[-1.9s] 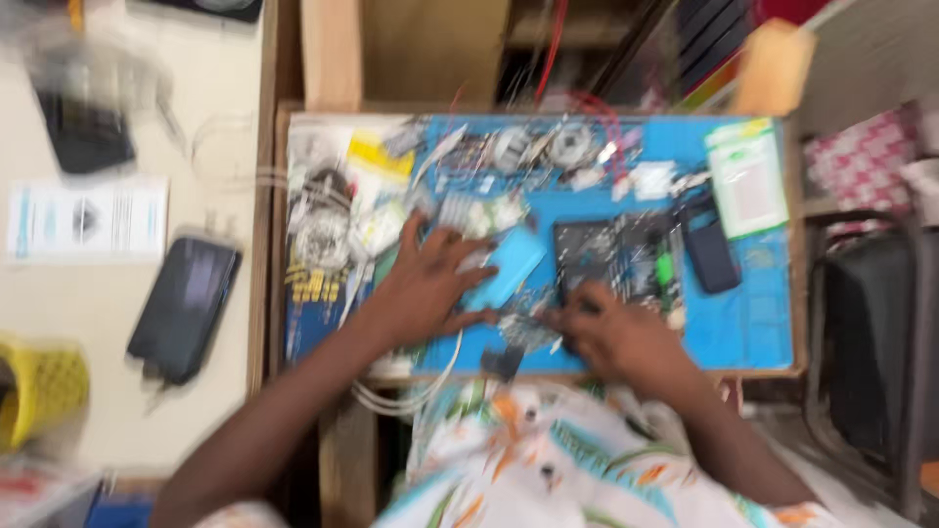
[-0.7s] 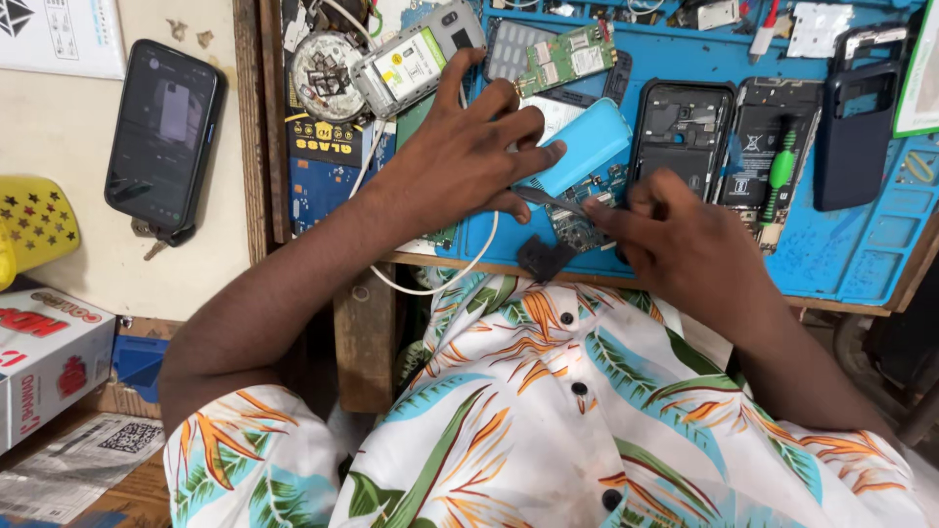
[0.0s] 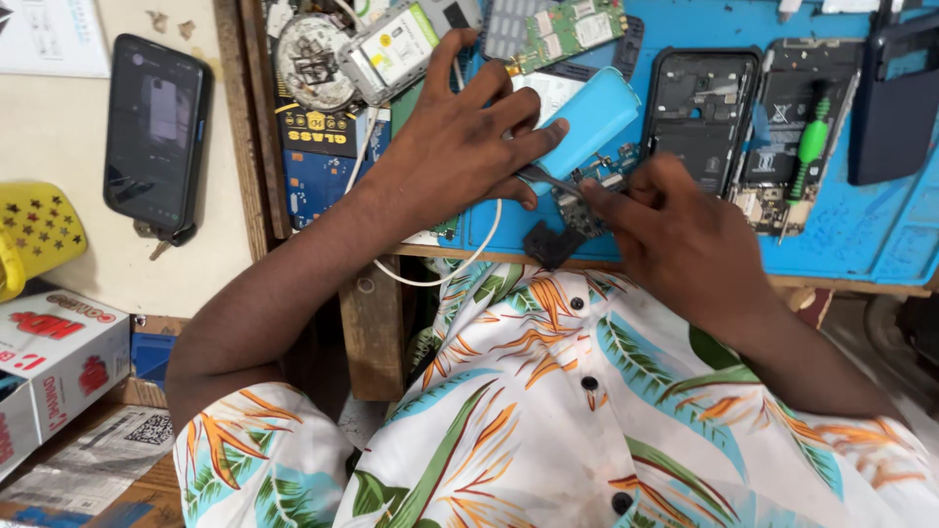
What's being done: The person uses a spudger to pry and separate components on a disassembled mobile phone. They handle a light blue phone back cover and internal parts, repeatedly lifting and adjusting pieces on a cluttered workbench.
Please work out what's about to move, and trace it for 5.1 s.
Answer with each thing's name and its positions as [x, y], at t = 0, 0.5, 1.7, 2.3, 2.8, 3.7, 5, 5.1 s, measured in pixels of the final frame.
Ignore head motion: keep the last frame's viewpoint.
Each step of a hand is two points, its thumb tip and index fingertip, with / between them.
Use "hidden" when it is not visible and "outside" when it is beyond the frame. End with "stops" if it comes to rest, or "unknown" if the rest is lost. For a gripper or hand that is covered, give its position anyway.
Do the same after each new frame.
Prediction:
light blue phone back cover: [584, 125] [575, 123] [567, 111] [567, 115] [571, 113] [573, 116] [568, 120] [577, 116]
dark gray toothbrush-like tool: [572, 188] [584, 200] [588, 184] [571, 175] [578, 179] [578, 180] [590, 195] [615, 192]
left hand: [521, 208]/[553, 133] [522, 209]/[552, 128] [530, 202]/[541, 115] [538, 204]/[550, 117] [536, 205]/[549, 119] [539, 199]/[554, 118] stops
right hand: [613, 223]/[585, 197] [628, 230]/[594, 199] [654, 232]/[607, 188] [622, 213]/[579, 176] [626, 208]/[585, 172] [644, 219]/[607, 184] [661, 235]/[612, 194] [669, 237]/[631, 189]

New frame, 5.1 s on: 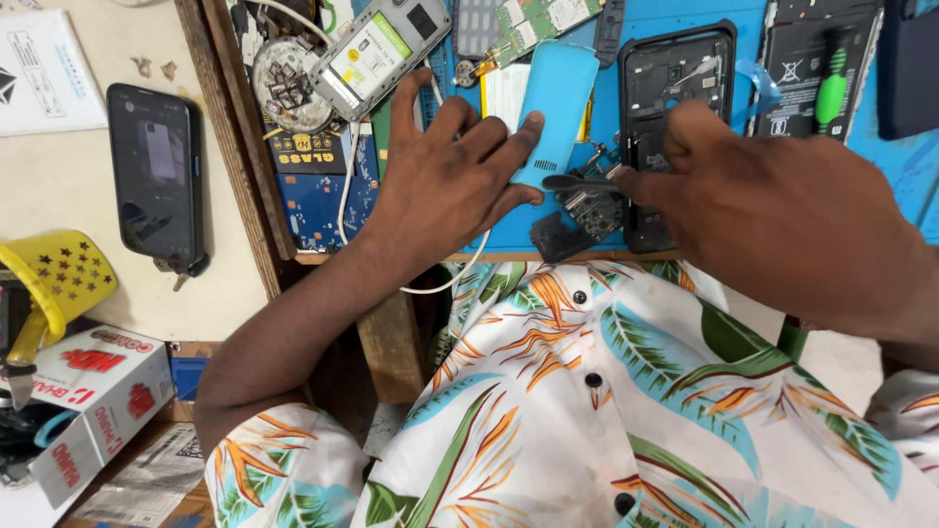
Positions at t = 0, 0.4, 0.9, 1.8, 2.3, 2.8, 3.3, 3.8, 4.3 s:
light blue phone back cover: [555, 111] [556, 114] [552, 112] [497, 150] [542, 126] [605, 100] [564, 132] [456, 133] [509, 143]
dark gray toothbrush-like tool: [605, 186] [584, 178] [589, 182] [635, 135] [712, 156] [675, 140] [619, 129] [564, 199] [561, 134]
left hand: [531, 199]/[529, 123] [530, 201]/[535, 124] [526, 196]/[527, 123] [489, 147]/[475, 92] [535, 163]/[505, 95] [547, 14]/outside [452, 29]/outside [366, 66]/outside [393, 97]/[489, 13]
right hand: [668, 228]/[621, 181] [666, 217]/[606, 177] [661, 220]/[624, 183] [601, 230]/[640, 132] [721, 201]/[712, 116] [710, 183]/[704, 122] [667, 210]/[614, 148] [617, 217]/[573, 181] [614, 220]/[570, 175]

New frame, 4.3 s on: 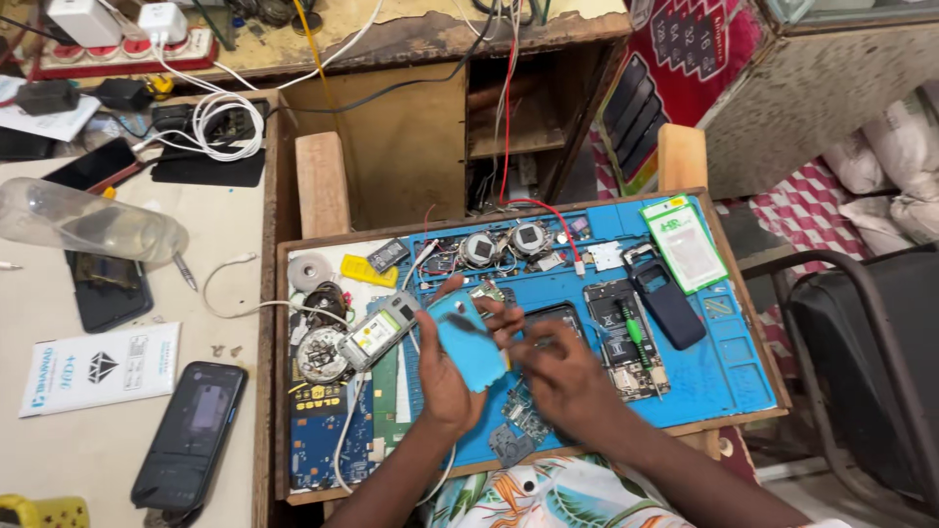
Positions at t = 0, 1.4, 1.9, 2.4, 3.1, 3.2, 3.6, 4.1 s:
light blue phone back cover: [468, 340] [473, 343] [490, 362] [488, 354] [486, 353] [484, 349] stops
dark gray toothbrush-like tool: [496, 337] [501, 336] [512, 328] [518, 334] [542, 316] [531, 319] [524, 327] [522, 329]
left hand: [407, 320]/[452, 284] [426, 332]/[458, 285] [441, 326]/[499, 294] [443, 322]/[501, 296] [448, 322]/[498, 291] [444, 321]/[492, 288] [448, 319]/[506, 298] [449, 322]/[502, 290]
right hand: [538, 387]/[505, 357] [512, 368]/[506, 345] [542, 349]/[528, 332] [560, 355]/[538, 338] [563, 327]/[562, 318] [558, 329]/[558, 320] [553, 339]/[557, 331] [550, 339]/[549, 324]

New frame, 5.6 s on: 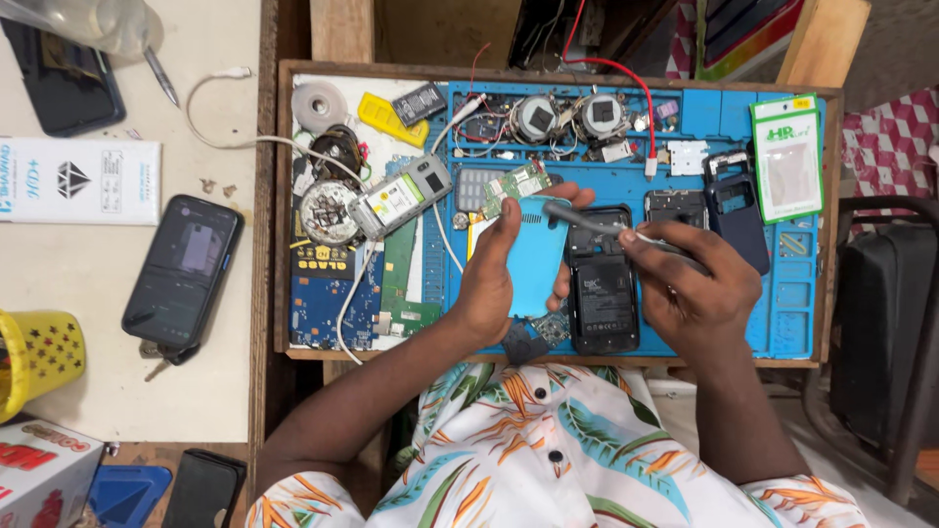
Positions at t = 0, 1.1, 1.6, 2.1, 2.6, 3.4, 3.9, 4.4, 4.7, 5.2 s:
light blue phone back cover: [534, 257] [535, 252] [545, 253] [536, 239] [486, 215] [476, 207] [512, 235] [495, 234] [504, 237] [510, 233]
dark gray toothbrush-like tool: [616, 230] [601, 229] [593, 235] [583, 234] [542, 279] [537, 284] [544, 250] [536, 263] [532, 247] [542, 250]
left hand: [503, 196]/[570, 191] [507, 221]/[571, 205] [515, 211]/[581, 200] [502, 204]/[563, 185] [430, 184]/[508, 156] [417, 189]/[485, 146] [453, 228]/[495, 176] [442, 223]/[488, 173] [458, 232]/[498, 176] [456, 233]/[494, 176]
right hand: [641, 249]/[629, 236] [633, 256]/[628, 256] [632, 243]/[621, 242] [612, 255]/[605, 239] [586, 302]/[563, 281] [573, 303]/[552, 285] [557, 275]/[558, 259] [560, 287]/[553, 265] [563, 287]/[553, 259] [555, 275]/[552, 255]

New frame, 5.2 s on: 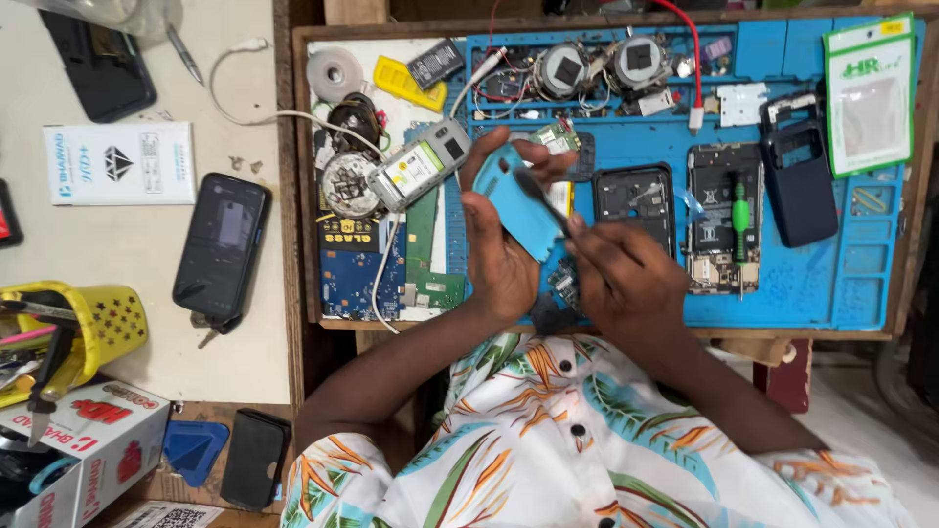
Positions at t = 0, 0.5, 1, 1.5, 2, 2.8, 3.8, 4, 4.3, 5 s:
light blue phone back cover: [518, 201] [531, 217] [550, 230] [549, 223] [554, 223] [546, 217] [547, 223] [544, 220] [546, 218] [569, 237]
dark gray toothbrush-like tool: [558, 217] [567, 197] [627, 175] [603, 192] [611, 193] [592, 196] [624, 198] [614, 202] [593, 220] [628, 198]
left hand: [457, 204]/[500, 139] [473, 194]/[529, 134] [514, 186]/[583, 157] [508, 186]/[576, 154] [508, 179]/[575, 151] [504, 186]/[561, 148] [511, 194]/[561, 150] [508, 197]/[556, 149] [503, 196]/[554, 146] [536, 190]/[607, 171]
right hand: [573, 244]/[568, 222] [589, 225]/[585, 208] [659, 183]/[648, 172] [646, 201]/[629, 183] [640, 205]/[636, 195] [633, 211]/[630, 202] [657, 214]/[652, 195] [636, 227]/[634, 201] [604, 244]/[607, 216] [659, 216]/[654, 198]

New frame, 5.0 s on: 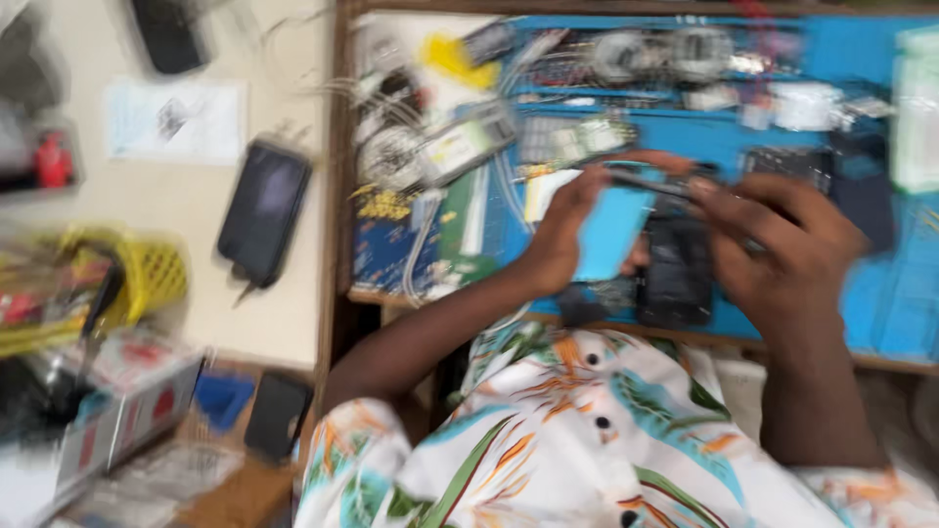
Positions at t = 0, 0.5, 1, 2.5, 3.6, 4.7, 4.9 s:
light blue phone back cover: [612, 224] [617, 235] [600, 216] [608, 219] [596, 221] [538, 181] [569, 179]
dark gray toothbrush-like tool: [675, 191] [674, 212] [677, 211] [651, 208] [677, 195] [601, 249] [617, 221]
left hand: [586, 171]/[657, 161] [595, 187]/[661, 179] [580, 196]/[632, 159] [587, 178]/[644, 163] [572, 170]/[638, 158] [479, 144]/[547, 98] [493, 137]/[565, 90]
right hand: [705, 213]/[704, 193] [694, 235]/[697, 223] [698, 240]/[694, 230] [674, 218]/[667, 206] [694, 210]/[700, 209] [616, 269]/[618, 239] [614, 267]/[621, 245]

